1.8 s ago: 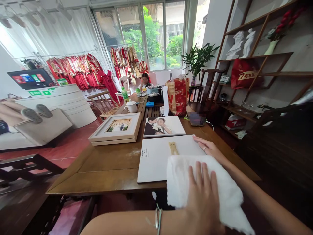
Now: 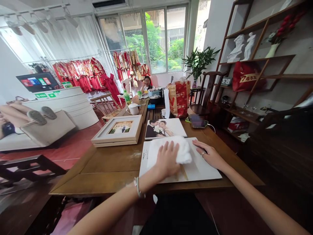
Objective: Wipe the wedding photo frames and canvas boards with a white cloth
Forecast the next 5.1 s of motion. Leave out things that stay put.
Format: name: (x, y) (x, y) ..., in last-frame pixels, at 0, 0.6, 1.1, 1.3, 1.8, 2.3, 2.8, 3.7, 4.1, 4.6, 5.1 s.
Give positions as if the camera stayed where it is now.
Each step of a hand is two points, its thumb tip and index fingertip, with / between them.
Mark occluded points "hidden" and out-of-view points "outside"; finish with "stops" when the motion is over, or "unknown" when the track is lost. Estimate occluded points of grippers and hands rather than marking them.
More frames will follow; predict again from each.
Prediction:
white cloth: (169, 153) (172, 185) (159, 145) (162, 174) (151, 147) (154, 181) (150, 149) (151, 147) (156, 180) (154, 147) (159, 171)
left hand: (178, 166)/(178, 146) (179, 215)/(185, 173) (165, 157)/(168, 141) (167, 188)/(170, 158) (157, 155)/(159, 140) (150, 204)/(165, 168) (152, 160)/(158, 143) (153, 157)/(159, 142) (149, 203)/(169, 170) (157, 158)/(162, 143) (161, 194)/(172, 163)

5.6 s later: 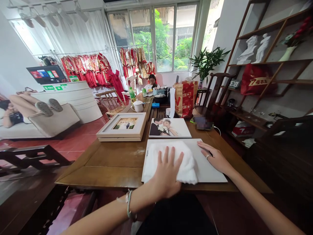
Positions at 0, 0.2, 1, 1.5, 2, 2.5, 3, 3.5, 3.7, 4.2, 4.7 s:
white cloth: (170, 162) (173, 176) (185, 185) (180, 147) (191, 173) (192, 157) (191, 168) (191, 171) (197, 194) (176, 152) (176, 159)
left hand: (178, 182)/(183, 153) (179, 203)/(188, 166) (199, 214)/(201, 174) (192, 158)/(191, 142) (210, 197)/(205, 165) (209, 174)/(203, 151) (208, 188)/(202, 161) (208, 196)/(202, 162) (215, 232)/(211, 182) (187, 167)/(188, 148) (186, 175)/(188, 153)

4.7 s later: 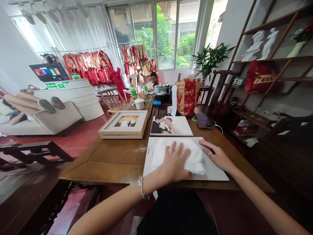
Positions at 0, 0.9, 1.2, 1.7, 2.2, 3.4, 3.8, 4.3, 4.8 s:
white cloth: (177, 157) (169, 162) (162, 147) (162, 166) (153, 154) (149, 167) (152, 144) (161, 169) (159, 148)
left hand: (187, 173)/(190, 151) (175, 182)/(182, 154) (169, 160)/(172, 140) (166, 187)/(174, 156) (154, 171)/(164, 148) (148, 185)/(163, 159) (157, 153)/(162, 142) (161, 191)/(175, 162) (159, 160)/(168, 149)

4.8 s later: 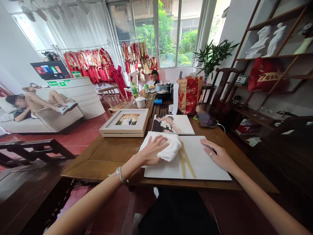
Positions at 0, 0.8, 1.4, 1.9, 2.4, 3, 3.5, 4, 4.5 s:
white cloth: (160, 146) (172, 152) (174, 145) (191, 175) (187, 143) (202, 174) (193, 161) (187, 148) (191, 180)
left hand: (160, 159)/(169, 148) (181, 169)/(187, 147) (184, 157)/(186, 142) (207, 207)/(209, 169) (200, 156)/(199, 139) (218, 200)/(214, 164) (208, 182)/(207, 154) (199, 164)/(198, 143) (205, 205)/(204, 168)

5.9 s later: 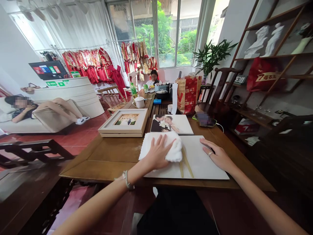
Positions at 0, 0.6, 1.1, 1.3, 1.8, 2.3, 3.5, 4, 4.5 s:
white cloth: (161, 147) (161, 172) (156, 146) (158, 167) (159, 143) (162, 180) (163, 163) (171, 161) (172, 144)
left hand: (167, 161)/(174, 142) (160, 194)/(178, 165) (162, 155)/(167, 143) (158, 183)/(174, 159) (163, 152)/(169, 139) (159, 204)/(178, 170) (165, 182)/(180, 156) (176, 181)/(187, 155) (182, 159)/(184, 141)

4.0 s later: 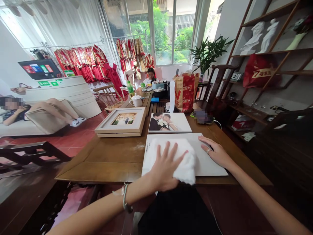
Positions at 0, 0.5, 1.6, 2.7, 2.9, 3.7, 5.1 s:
white cloth: (170, 159) (171, 142) (177, 151) (204, 178) (192, 154) (193, 150) (201, 187)
left hand: (176, 179)/(186, 152) (181, 156)/(183, 138) (188, 170)/(191, 147) (223, 206)/(216, 166) (209, 171)/(203, 146) (210, 167)/(203, 142) (216, 220)/(215, 174)

